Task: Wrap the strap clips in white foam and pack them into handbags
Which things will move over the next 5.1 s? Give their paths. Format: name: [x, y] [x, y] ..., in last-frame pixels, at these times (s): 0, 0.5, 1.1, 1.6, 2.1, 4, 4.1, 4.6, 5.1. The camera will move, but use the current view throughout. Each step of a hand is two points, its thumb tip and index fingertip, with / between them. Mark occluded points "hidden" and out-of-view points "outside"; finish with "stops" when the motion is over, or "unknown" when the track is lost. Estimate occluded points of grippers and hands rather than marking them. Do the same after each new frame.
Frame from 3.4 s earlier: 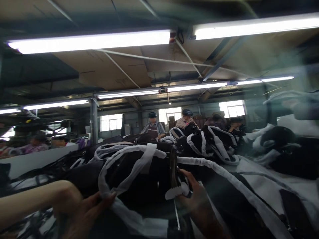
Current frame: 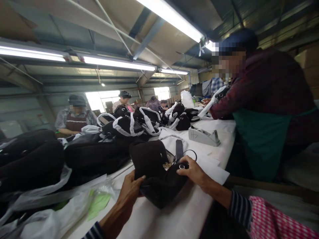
black handbag with white-wrapped handles: [157, 173] [118, 160] outside outside outside outside outside outside outside
left hand: [150, 174]/[147, 172] [84, 177]/[91, 162] outside [34, 235]/[47, 227] outside/[97, 230] outside outside/[82, 235] outside unknown
right hand: [179, 172]/[180, 164] [147, 149]/[141, 141] unknown

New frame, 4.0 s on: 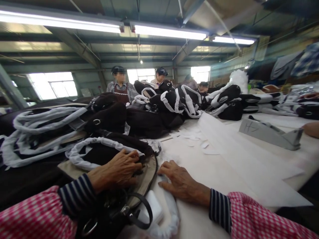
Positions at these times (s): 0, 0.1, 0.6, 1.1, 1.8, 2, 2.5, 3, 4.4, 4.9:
black handbag with white-wrapped handles: [112, 183] [112, 183] [113, 185] [121, 183] [113, 183] [112, 181] [117, 171] [117, 170] [107, 176] [106, 177]
left hand: [136, 182]/[139, 174] [134, 184]/[143, 171] [141, 176]/[142, 176] unknown
right hand: [161, 184]/[159, 178] [160, 181]/[159, 172] [153, 178]/[150, 181] [167, 178]/[161, 181] [158, 166]/[158, 164] [157, 167]/[156, 164] [152, 177]/[152, 177] [154, 177]/[151, 178] [143, 164]/[145, 162] [149, 160]/[148, 159]

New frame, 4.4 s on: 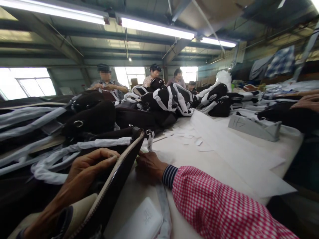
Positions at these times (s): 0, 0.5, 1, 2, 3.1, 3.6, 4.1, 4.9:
black handbag with white-wrapped handles: [92, 189] [92, 191] [91, 192] [102, 191] [115, 194] [113, 191] stops
small green tag: hidden hidden [144, 162] [148, 168] [158, 165] [156, 167] [148, 177] [146, 173]
right hand: [136, 168]/[139, 165] [144, 163]/[142, 162] [146, 169]/[148, 169] [152, 166]/[152, 170] [161, 167]/[160, 169] [159, 168]/[159, 173] [151, 173]/[153, 178] [160, 173]/[152, 171]

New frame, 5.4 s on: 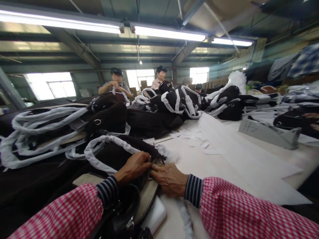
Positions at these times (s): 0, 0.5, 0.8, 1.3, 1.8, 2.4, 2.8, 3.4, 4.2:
black handbag with white-wrapped handles: [122, 183] [121, 185] [122, 188] [123, 185] [119, 178] [123, 174] [125, 174] [125, 175] [124, 171]
left hand: [148, 165]/[148, 167] [146, 174]/[153, 172] [148, 178]/[151, 179] [148, 179]/[151, 181] [147, 178]/[154, 175] [156, 168]/[156, 170] [156, 168]/[156, 170] [156, 166]/[156, 172] [153, 166]/[154, 170]
right hand: [160, 183]/[154, 179] [166, 178]/[155, 178] [156, 182]/[154, 182] [156, 184]/[153, 183] [156, 174]/[154, 173] [162, 164]/[159, 165] [177, 158]/[180, 165] [222, 179]/[230, 188] [196, 166]/[195, 166]

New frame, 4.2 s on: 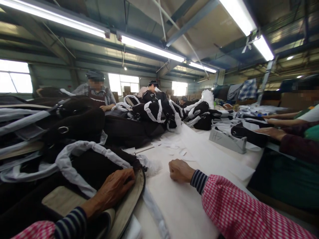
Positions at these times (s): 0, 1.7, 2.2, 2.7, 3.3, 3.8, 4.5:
black handbag with white-wrapped handles: [95, 189] hidden hidden hidden [155, 186] [159, 203] [130, 206]
right hand: [175, 174]/[174, 175] [168, 174]/[170, 177] [170, 174]/[171, 177] [171, 173]/[172, 175] [178, 162]/[177, 163] [189, 163]/[188, 165] [79, 196]/[70, 195]

